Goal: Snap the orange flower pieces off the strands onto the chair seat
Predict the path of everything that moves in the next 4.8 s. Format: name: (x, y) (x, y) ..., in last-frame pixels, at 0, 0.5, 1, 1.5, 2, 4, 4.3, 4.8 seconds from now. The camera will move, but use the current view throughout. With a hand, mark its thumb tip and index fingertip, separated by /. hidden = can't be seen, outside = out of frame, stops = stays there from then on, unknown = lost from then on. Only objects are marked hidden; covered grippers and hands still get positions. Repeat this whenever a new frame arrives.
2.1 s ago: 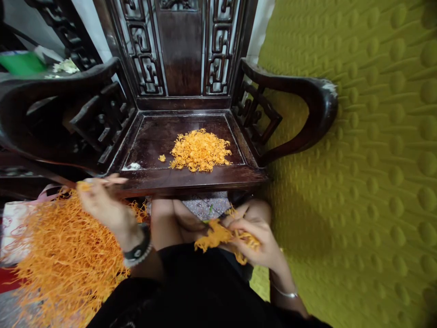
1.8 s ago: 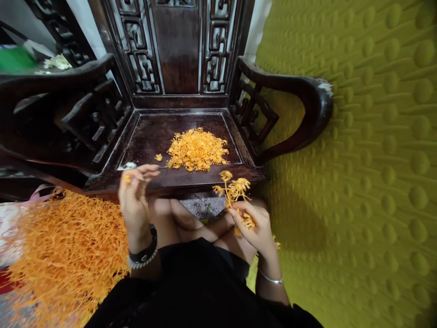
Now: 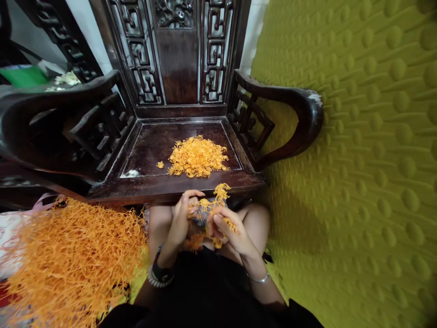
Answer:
orange plastic flower strands: (213, 217) (205, 227) (224, 233) (219, 231) (225, 244) (239, 243) (236, 229) (231, 217)
handful of orange flower pieces: hidden hidden (141, 202) (120, 198) (99, 194) (173, 155) (177, 157) (166, 162)
left hand: (188, 194)/(200, 197) (180, 199)/(185, 217) (126, 185)/(137, 209) (193, 193)/(203, 202) (93, 187)/(117, 193) (174, 150)/(175, 154) (183, 152)/(184, 147) (243, 226)/(224, 213)
right hand: (214, 215)/(211, 224) (194, 228)/(205, 246) (229, 231)/(248, 244) (216, 232)/(238, 242) (222, 239)/(245, 251) (245, 236)/(244, 236) (246, 208)/(239, 218) (254, 196)/(221, 183)

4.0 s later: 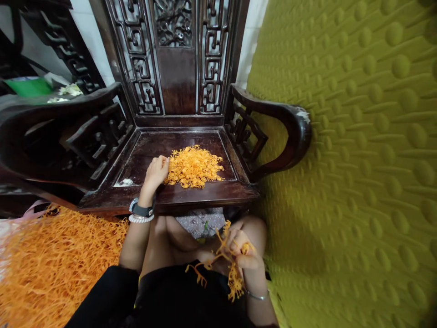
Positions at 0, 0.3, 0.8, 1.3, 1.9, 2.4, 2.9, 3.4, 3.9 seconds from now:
orange plastic flower strands: (229, 260) (225, 245) (221, 231) (217, 234) (209, 245) (211, 264) (269, 273) (220, 247) (213, 241)
handful of orange flower pieces: (168, 164) (171, 166) (159, 172) stops
handful of orange flower pieces: hidden hidden hidden hidden hidden (195, 240) (87, 229) (152, 229) (192, 230)
left hand: (168, 159)/(169, 163) (176, 162)/(178, 157) (232, 242)/(214, 227) (217, 222)/(212, 232) (202, 218)/(197, 230) (200, 229)/(191, 246) (95, 239)/(112, 240) (162, 220)/(157, 216) (205, 234)/(202, 232)
right hand: (234, 253)/(234, 252) (235, 222)/(229, 232) (243, 210)/(212, 195) (223, 218)/(218, 196) (210, 219)/(205, 202) (225, 222)/(217, 238) (276, 221)/(252, 238) (256, 215)/(249, 208) (220, 221)/(222, 204)

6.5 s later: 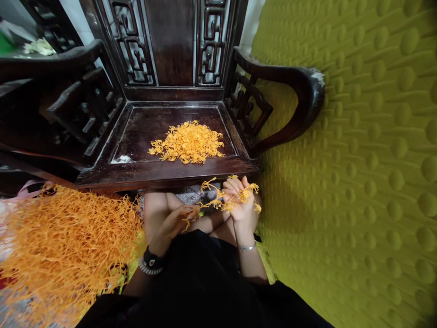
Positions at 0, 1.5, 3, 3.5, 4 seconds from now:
orange plastic flower strands: (229, 196) (238, 192) (240, 200) (241, 205) (242, 210)
left hand: (195, 208)/(188, 217) (197, 217)/(199, 214) (198, 187)/(200, 194) unknown
right hand: (242, 175)/(243, 191) (239, 178)/(240, 194) (233, 190)/(241, 205) unknown

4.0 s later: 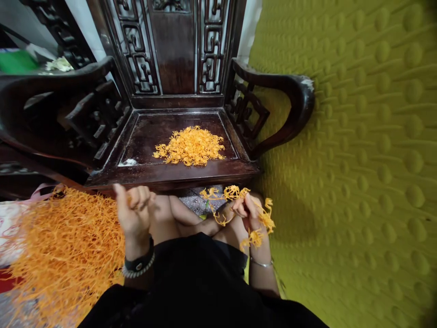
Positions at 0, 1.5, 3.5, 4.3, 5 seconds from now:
orange plastic flower strands: (242, 208) (249, 209) hidden (239, 195) (235, 184)
handful of orange flower pieces: (129, 198) (185, 208) hidden (183, 142) hidden
left hand: (117, 182)/(131, 208) (184, 203)/(193, 211) unknown
right hand: (245, 192)/(235, 208) (239, 185)/(247, 207) unknown

